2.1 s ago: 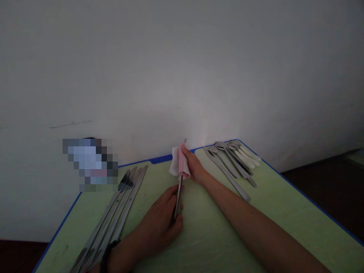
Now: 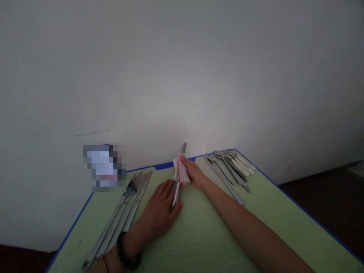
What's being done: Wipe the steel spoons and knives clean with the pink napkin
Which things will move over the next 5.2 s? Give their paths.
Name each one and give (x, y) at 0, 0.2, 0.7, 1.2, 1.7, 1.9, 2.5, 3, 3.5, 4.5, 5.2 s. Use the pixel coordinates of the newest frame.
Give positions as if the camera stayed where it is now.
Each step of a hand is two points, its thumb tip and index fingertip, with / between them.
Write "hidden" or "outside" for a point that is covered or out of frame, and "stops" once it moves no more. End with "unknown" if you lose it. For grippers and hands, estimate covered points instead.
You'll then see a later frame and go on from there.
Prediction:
steel table knife: (179, 179) (179, 179) (181, 181) (176, 182) (178, 181) (183, 180) (179, 183) (185, 182) (178, 184) (186, 183) (184, 183)
pink and white napkin: (181, 170) (182, 169) (182, 170) (175, 173) (177, 170) (187, 163) (180, 169) (192, 164) (178, 172) (191, 165) (192, 164)
left hand: (181, 202)/(180, 185) (180, 202)/(183, 186) (182, 207)/(184, 189) (181, 208)/(183, 189) (180, 207)/(183, 189) (179, 204)/(182, 190) (180, 206)/(183, 191) (175, 208)/(184, 193) (181, 209)/(185, 191) (181, 216)/(187, 198) (175, 207)/(183, 198)
right hand: (182, 154)/(177, 165) (182, 153)/(177, 164) (183, 153)/(180, 164) (177, 160)/(178, 169) (181, 156)/(179, 163) (192, 151)/(186, 155) (183, 154)/(180, 162) (200, 147)/(191, 151) (180, 158)/(178, 165) (197, 148)/(191, 156) (200, 147)/(193, 154)

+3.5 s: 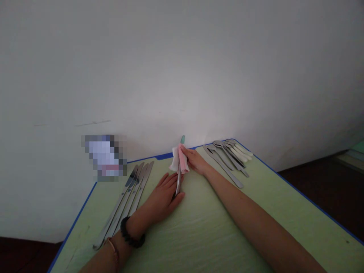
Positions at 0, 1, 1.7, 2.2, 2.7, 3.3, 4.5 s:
steel table knife: (180, 171) (188, 170) (186, 170) (184, 162) stops
pink and white napkin: (180, 160) (192, 153) (193, 152) (186, 156) (185, 158) (187, 156) (186, 164)
left hand: (183, 193)/(186, 177) (184, 199)/(189, 184) (177, 192)/(185, 184) (179, 185)/(183, 187) (183, 191)/(183, 193) (178, 184)/(182, 181) (182, 190)/(180, 187)
right hand: (181, 146)/(179, 154) (197, 137)/(191, 145) (200, 136)/(193, 143) (186, 141)/(183, 148) (185, 142)/(183, 150) (190, 139)/(187, 146) (181, 148)/(181, 156)

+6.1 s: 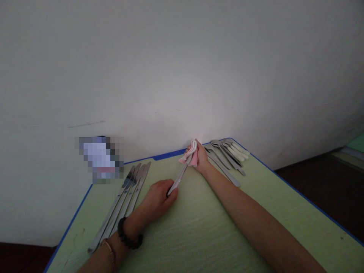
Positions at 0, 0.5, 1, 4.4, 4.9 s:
left hand: (177, 187)/(172, 194) (176, 185)/(171, 194) (180, 190)/(174, 194) (180, 193)/(173, 202) (179, 191)/(174, 198)

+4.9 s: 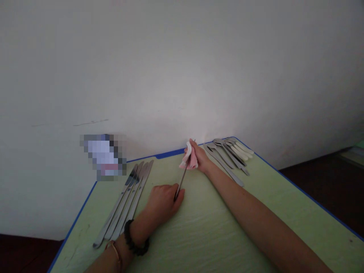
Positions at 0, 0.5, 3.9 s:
pink and white napkin: (189, 156) (189, 155) (183, 165)
right hand: (189, 137)/(187, 148) (194, 135)/(189, 147) (177, 145)/(178, 156)

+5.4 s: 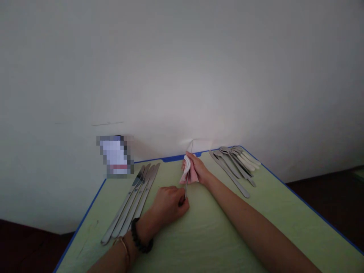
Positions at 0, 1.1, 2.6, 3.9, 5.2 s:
pink and white napkin: (188, 171) hidden (183, 160) (190, 161) (197, 159)
left hand: (183, 198)/(181, 203) (180, 187)/(181, 188) (181, 191)/(179, 196) (182, 194)/(181, 198) (180, 197)/(186, 184)

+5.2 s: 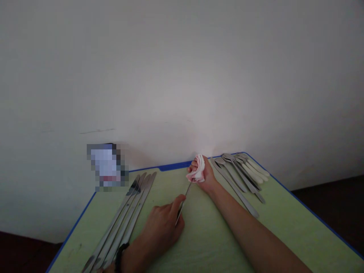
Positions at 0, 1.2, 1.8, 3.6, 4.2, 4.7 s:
steel table knife: (188, 190) (186, 186) (185, 185) (187, 185) (186, 186) (187, 181)
pink and white napkin: (197, 169) (189, 172) (187, 173) hidden (190, 173) (194, 165)
left hand: (177, 214)/(184, 199) (177, 212)/(186, 208) (179, 210)/(186, 210) (177, 204)/(182, 194) (178, 206)/(177, 212) (174, 205)/(179, 188)
right hand: (197, 153)/(198, 162) (190, 155)/(186, 165) (190, 155)/(186, 164) unknown

